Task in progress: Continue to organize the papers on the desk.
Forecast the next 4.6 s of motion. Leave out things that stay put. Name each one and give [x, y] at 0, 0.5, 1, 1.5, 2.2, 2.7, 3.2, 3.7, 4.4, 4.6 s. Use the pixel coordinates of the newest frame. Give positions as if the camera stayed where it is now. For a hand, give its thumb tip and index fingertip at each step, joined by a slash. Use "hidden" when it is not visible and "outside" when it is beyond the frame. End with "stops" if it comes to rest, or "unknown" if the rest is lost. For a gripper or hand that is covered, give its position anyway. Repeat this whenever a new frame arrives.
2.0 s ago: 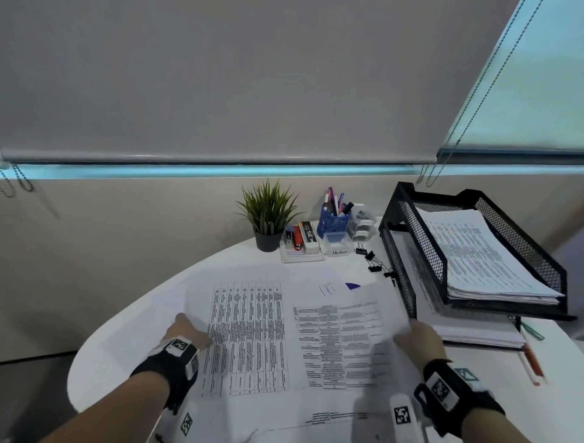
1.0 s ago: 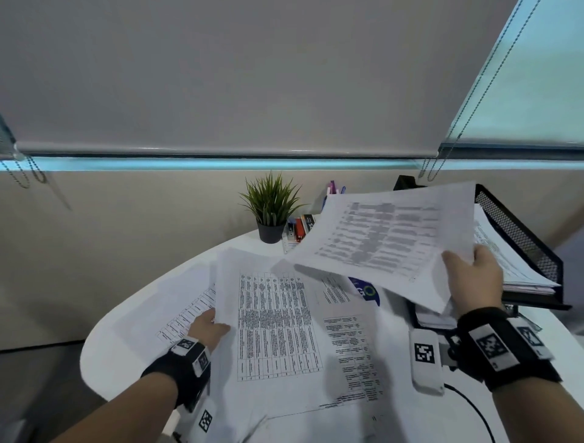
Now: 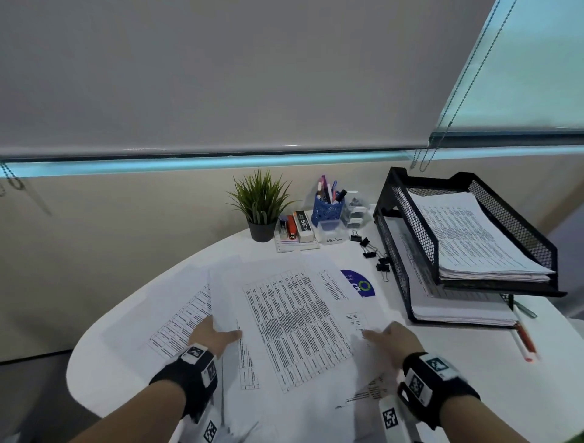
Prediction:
first stack of printed papers: [292, 333] [280, 335] [282, 335] [288, 332] [310, 334] [298, 342] [293, 343] [293, 343] [296, 335] [294, 334]
left hand: [243, 330]/[223, 321] [239, 333]/[222, 317] [237, 333]/[225, 319] [236, 332]/[225, 319] [223, 310]/[215, 323] [226, 317]/[214, 310] [248, 335]/[245, 313] [222, 321]/[213, 309] [234, 327]/[229, 317] [246, 326]/[239, 315]
right hand: [360, 332]/[377, 344] [348, 358]/[379, 338] [393, 335]/[396, 326] [463, 255]/[461, 265] [391, 317]/[396, 309] [385, 325]/[383, 332] [357, 289]/[354, 297] [380, 328]/[371, 324] [337, 326]/[356, 316] [338, 326]/[358, 322]

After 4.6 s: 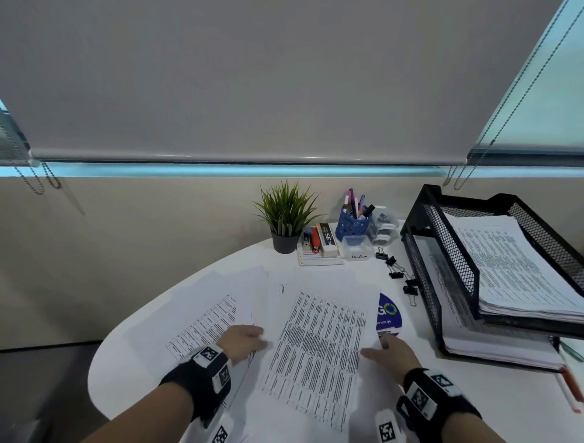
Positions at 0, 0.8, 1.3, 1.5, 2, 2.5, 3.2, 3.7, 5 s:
first stack of printed papers: [315, 356] [319, 359] [328, 357] [328, 341] [335, 258] [324, 274] [325, 278] [327, 277] [331, 285]
left hand: [266, 344]/[259, 330] [279, 335]/[270, 331] [311, 349]/[291, 342] [303, 343]/[297, 336] [298, 277]/[294, 261] [298, 271]/[286, 255] [307, 271]/[294, 255] [307, 266]/[294, 255] [304, 303]/[289, 292]
right hand: [362, 351]/[384, 351] [352, 358]/[377, 344] [359, 363]/[372, 357] [365, 354]/[377, 348] [365, 282]/[363, 263] [351, 276]/[367, 259] [407, 212]/[385, 226] [358, 267]/[371, 249] [347, 314]/[358, 300]

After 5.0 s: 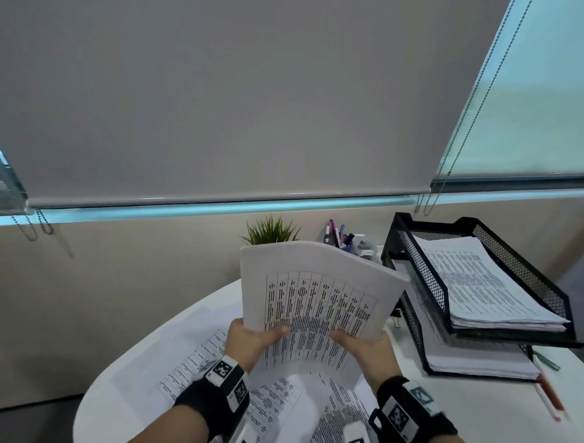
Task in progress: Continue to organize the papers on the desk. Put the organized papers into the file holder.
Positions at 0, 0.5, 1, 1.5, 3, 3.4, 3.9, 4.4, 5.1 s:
first stack of printed papers: [315, 311] [322, 310] [349, 345] [390, 317] [463, 350] stops
second stack of printed papers: [269, 402] [269, 402] [269, 402] [269, 402] [269, 402] [269, 402] [245, 437] [238, 397] [258, 380]
left hand: [290, 329]/[276, 320] [292, 336]/[284, 329] [311, 399]/[310, 377] [370, 365]/[367, 345] [389, 354]/[387, 352] [292, 389]/[290, 377] [280, 436]/[251, 376] outside/[293, 392] [227, 366]/[190, 358]
right hand: [330, 336]/[338, 322] [341, 332]/[372, 327] [376, 367]/[381, 354] [447, 379]/[436, 358] [478, 372]/[483, 380] [383, 411]/[386, 381] [349, 433]/[377, 389] [371, 410]/[382, 409] [381, 404]/[388, 409]

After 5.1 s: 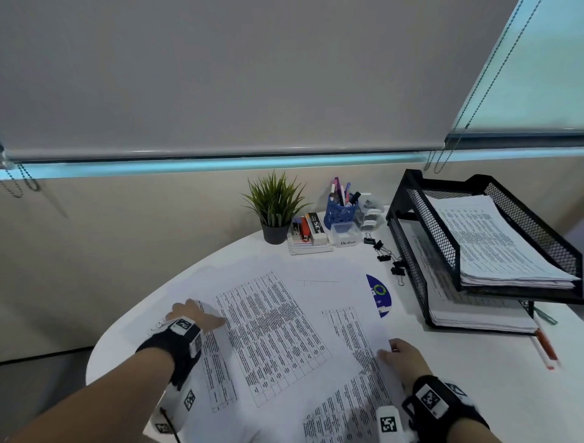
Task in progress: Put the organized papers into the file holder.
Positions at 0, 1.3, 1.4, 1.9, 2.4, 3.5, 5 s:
second stack of printed papers: [278, 338] [289, 335] [294, 336] [309, 326] [298, 326] [297, 261] [333, 323]
left hand: [233, 322]/[196, 314] [255, 322]/[242, 299] [242, 322]/[232, 299] [266, 327]/[258, 328] [260, 350]/[260, 333] [270, 253]/[254, 243] [255, 330]/[254, 329]
right hand: [384, 355]/[391, 360] [342, 351]/[344, 344] [355, 353]/[350, 345] [369, 353]/[359, 339] [345, 356]/[334, 334] [322, 256]/[328, 242] [360, 312]/[382, 304]

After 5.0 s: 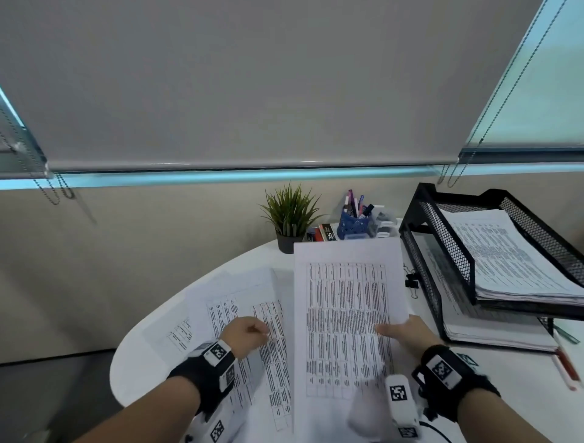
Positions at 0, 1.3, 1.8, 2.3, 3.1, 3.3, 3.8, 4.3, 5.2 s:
second stack of printed papers: [347, 333] [346, 349] [337, 356] [335, 357] [306, 346] [311, 324] [307, 261] [307, 267] [318, 276]
left hand: [270, 337]/[270, 336] [263, 331]/[241, 313] [271, 326]/[267, 329] [279, 328]/[253, 327] [283, 338]/[272, 331] [289, 324]/[278, 308] [285, 263]/[266, 245] [283, 257]/[266, 244] [302, 280]/[287, 260]
right hand: [374, 322]/[396, 316] [378, 351]/[380, 347] [368, 361]/[370, 357] [367, 363]/[370, 359] [352, 340]/[366, 322] [340, 327]/[340, 311] [337, 262]/[356, 250] [341, 251]/[343, 241] [391, 207]/[378, 217]

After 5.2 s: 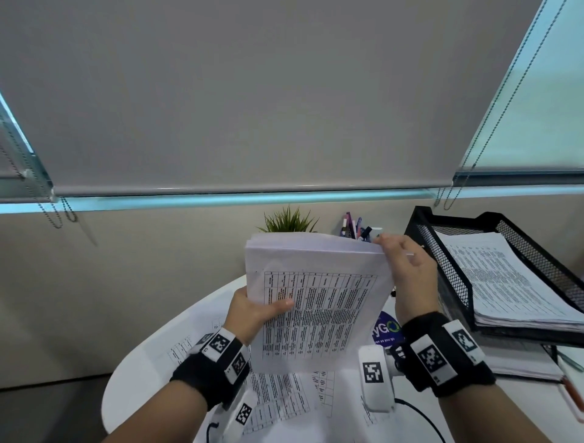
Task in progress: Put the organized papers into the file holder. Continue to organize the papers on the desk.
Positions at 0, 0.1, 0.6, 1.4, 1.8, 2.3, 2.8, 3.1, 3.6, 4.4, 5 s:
second stack of printed papers: [315, 303] [315, 306] [318, 301] [320, 301] [320, 298] [347, 336] [424, 341] [470, 353] [503, 357] [489, 354] [489, 354]
left hand: [299, 307]/[284, 286] [293, 304]/[284, 289] [292, 296]/[280, 285] [297, 332]/[280, 327] [300, 341]/[279, 349] [321, 360]/[316, 340] [384, 390]/[407, 366] [444, 388]/[449, 354] [472, 360]/[466, 340] [445, 351]/[438, 345] [312, 369]/[303, 353]
right hand: [384, 236]/[373, 244] [367, 259]/[369, 248] [351, 289]/[355, 279] [337, 332]/[355, 323] [333, 339]/[348, 337] [383, 367]/[381, 351] [464, 374]/[463, 366] [526, 379]/[517, 367] [561, 370]/[558, 355] [552, 365]/[560, 368] [407, 379]/[409, 369]

